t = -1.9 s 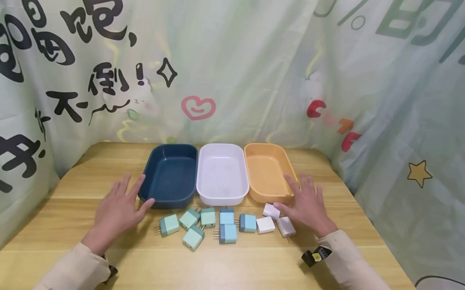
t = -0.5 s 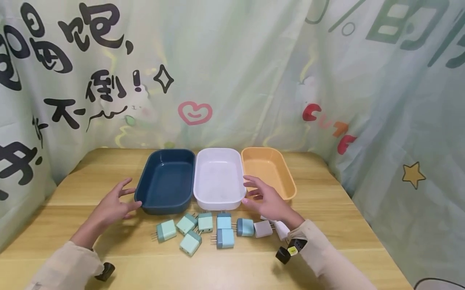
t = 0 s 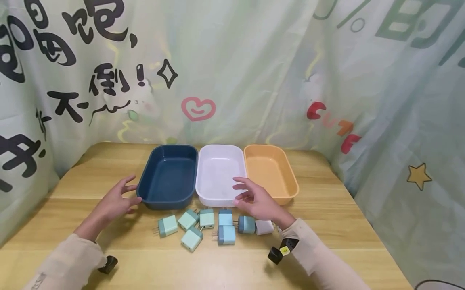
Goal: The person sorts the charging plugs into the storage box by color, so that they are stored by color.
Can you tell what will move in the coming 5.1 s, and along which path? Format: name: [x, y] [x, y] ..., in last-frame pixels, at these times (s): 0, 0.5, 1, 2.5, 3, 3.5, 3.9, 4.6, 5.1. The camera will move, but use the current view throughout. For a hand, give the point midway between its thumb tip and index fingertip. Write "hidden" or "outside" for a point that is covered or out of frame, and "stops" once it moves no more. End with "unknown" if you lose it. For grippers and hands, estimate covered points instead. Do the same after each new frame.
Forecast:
mint green charging plug: [192, 238] [192, 238] [192, 238] [191, 238] [190, 239] [190, 238] [189, 227] [190, 209] [187, 197]
right hand: [236, 191] [223, 201] [212, 214] [195, 241] [191, 243] [191, 241] [191, 228] [192, 210] [191, 197]

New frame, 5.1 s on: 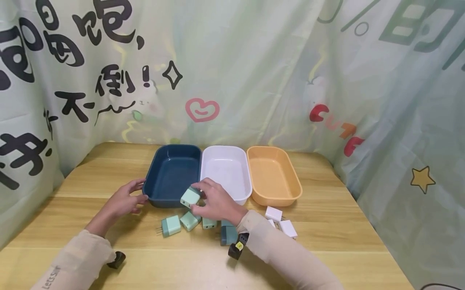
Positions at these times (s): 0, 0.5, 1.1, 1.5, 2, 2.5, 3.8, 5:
mint green charging plug: [191, 197] [185, 187] [175, 178] [171, 177] [170, 178] stops
right hand: [195, 197] [190, 188] [179, 180] [176, 179] [174, 179] [176, 176] [175, 224] [174, 221]

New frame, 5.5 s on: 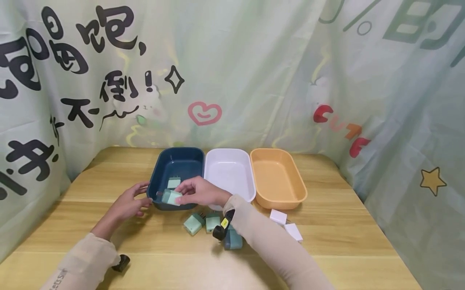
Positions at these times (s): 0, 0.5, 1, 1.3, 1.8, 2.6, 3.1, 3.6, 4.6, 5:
mint green charging plug: [171, 197] [174, 185] [177, 174] [177, 173] [177, 179] [162, 194] stops
right hand: [178, 199] [181, 186] [182, 176] [183, 174] [183, 176] [186, 178] [190, 189] [192, 206] [195, 224] [198, 228]

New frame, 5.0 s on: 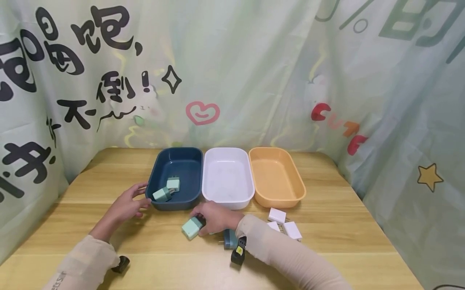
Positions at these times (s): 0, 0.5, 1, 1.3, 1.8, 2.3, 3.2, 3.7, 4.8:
mint green charging plug: [192, 228] [186, 223] [180, 212] [178, 204] [177, 186] [177, 177] [179, 174] [185, 196] [185, 196]
right hand: [198, 227] [192, 226] [187, 212] [185, 204] [184, 185] [182, 177] [184, 173] [186, 172] [201, 181]

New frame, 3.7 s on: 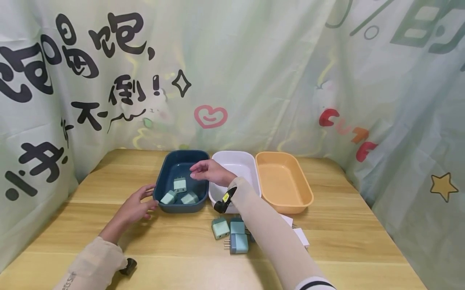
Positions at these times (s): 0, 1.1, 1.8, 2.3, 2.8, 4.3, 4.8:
right hand: [194, 174] [208, 184] [218, 207] [228, 219] [226, 225] [222, 231] [220, 230]

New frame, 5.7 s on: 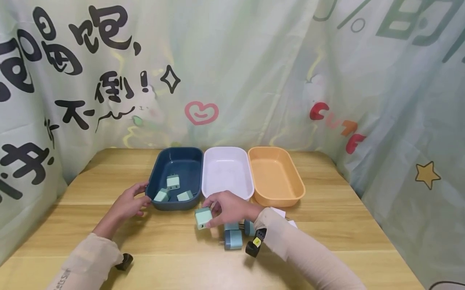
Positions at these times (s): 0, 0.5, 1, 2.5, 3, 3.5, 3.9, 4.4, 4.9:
mint green charging plug: [203, 218] [199, 208] [195, 201] [188, 184] [186, 180] [184, 176] [182, 173] [181, 170] [181, 168]
right hand: [208, 220] [203, 210] [199, 203] [192, 184] [189, 181] [187, 176] [186, 173] [184, 169] [186, 167]

